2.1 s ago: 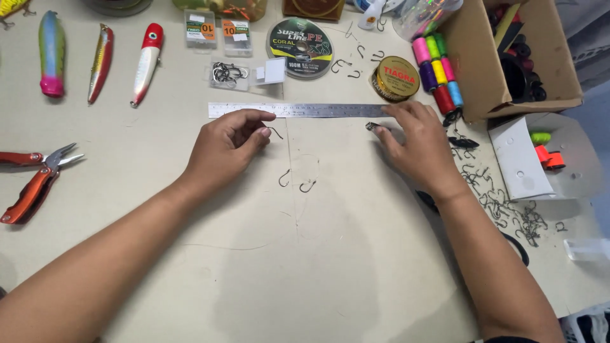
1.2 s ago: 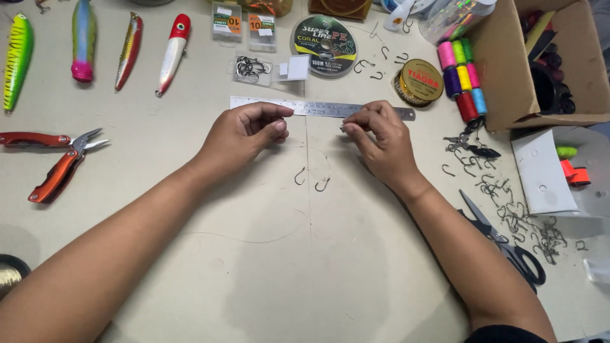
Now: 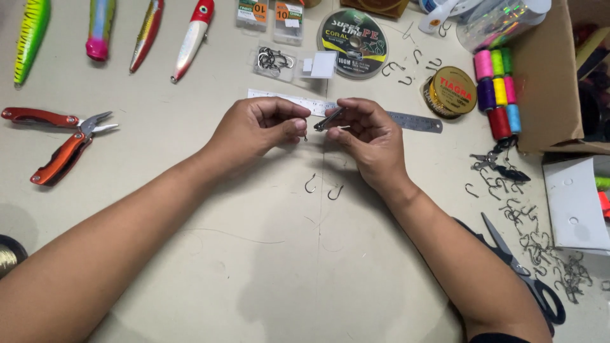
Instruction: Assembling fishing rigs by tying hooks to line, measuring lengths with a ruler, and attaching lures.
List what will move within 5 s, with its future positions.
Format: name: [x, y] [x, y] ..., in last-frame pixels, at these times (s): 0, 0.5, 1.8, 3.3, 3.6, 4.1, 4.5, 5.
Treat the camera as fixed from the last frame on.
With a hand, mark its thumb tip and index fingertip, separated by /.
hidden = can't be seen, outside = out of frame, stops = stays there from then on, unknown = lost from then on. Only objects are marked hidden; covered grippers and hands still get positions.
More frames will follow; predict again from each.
small metal nail clipper: [329, 119] [320, 122] [316, 131] [410, 172] stops
fishing line rig with tied hooks: [313, 170] [312, 167] [310, 171] [314, 176] [325, 166] [355, 189] [355, 185] [340, 182]
left hand: [305, 125]/[306, 115] [305, 128]/[308, 120] [305, 131]/[309, 122] [299, 131]/[304, 116] [300, 121]/[303, 101] [339, 127]/[346, 121] [325, 128]/[336, 125] [317, 153]/[327, 120]
right hand: [330, 132]/[340, 100] [324, 136]/[334, 104] [323, 138]/[332, 117] [337, 163]/[337, 145] [355, 144]/[347, 145] [380, 156]/[370, 152] [380, 149]/[370, 145] [363, 162]/[360, 148]

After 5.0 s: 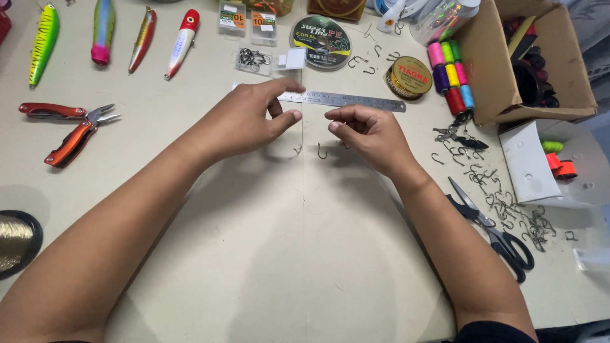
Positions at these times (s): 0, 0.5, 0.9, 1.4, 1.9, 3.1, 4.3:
fishing line rig with tied hooks: [315, 145] [320, 140] [318, 138] [308, 137] [311, 138] [292, 135] [322, 117]
left hand: [290, 115]/[297, 91] [293, 116]/[299, 115] [301, 112]/[306, 116] [304, 110]/[312, 114] [308, 119]/[315, 125] [290, 124]/[292, 129] [263, 92]/[262, 101]
right hand: [333, 128]/[329, 118] [335, 118]/[332, 110] [337, 116]/[330, 108] [337, 115]/[332, 110] [337, 119]/[328, 111] [340, 153]/[330, 133] [386, 113]/[385, 120]

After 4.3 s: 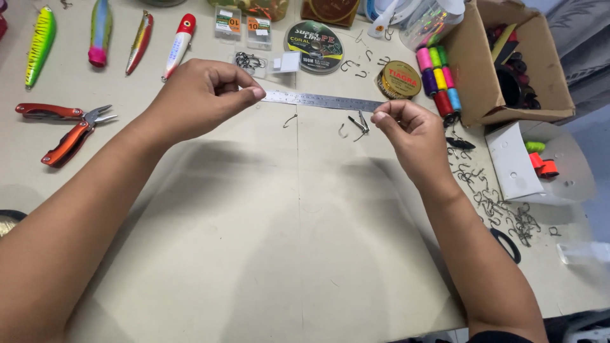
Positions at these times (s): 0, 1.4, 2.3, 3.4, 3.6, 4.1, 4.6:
fishing line rig with tied hooks: [316, 116] [294, 140] [293, 107] [284, 106] stops
left hand: [260, 92]/[259, 101] [250, 106]/[255, 103] [232, 88]/[236, 86] [218, 83]/[222, 81] [222, 83]/[221, 83] [223, 83]/[222, 85] [228, 82]/[231, 81]
right hand: [377, 112]/[376, 119] [298, 130]/[296, 124] [325, 101]/[320, 103] [313, 93]/[311, 95] [314, 92]/[311, 96] [314, 93]/[311, 97] [318, 96]/[321, 106]

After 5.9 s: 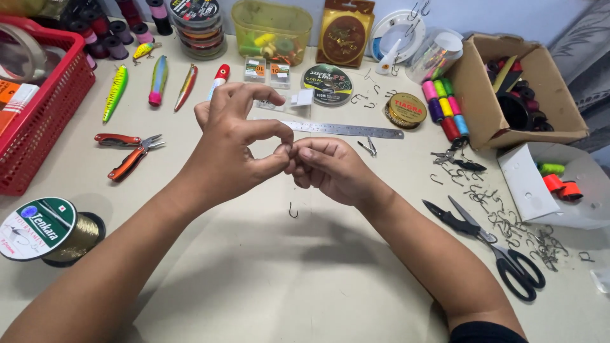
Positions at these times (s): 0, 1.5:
fishing line rig with tied hooks: [292, 191] [310, 173]
right hand: [304, 152]/[287, 156] [324, 116]/[319, 120]

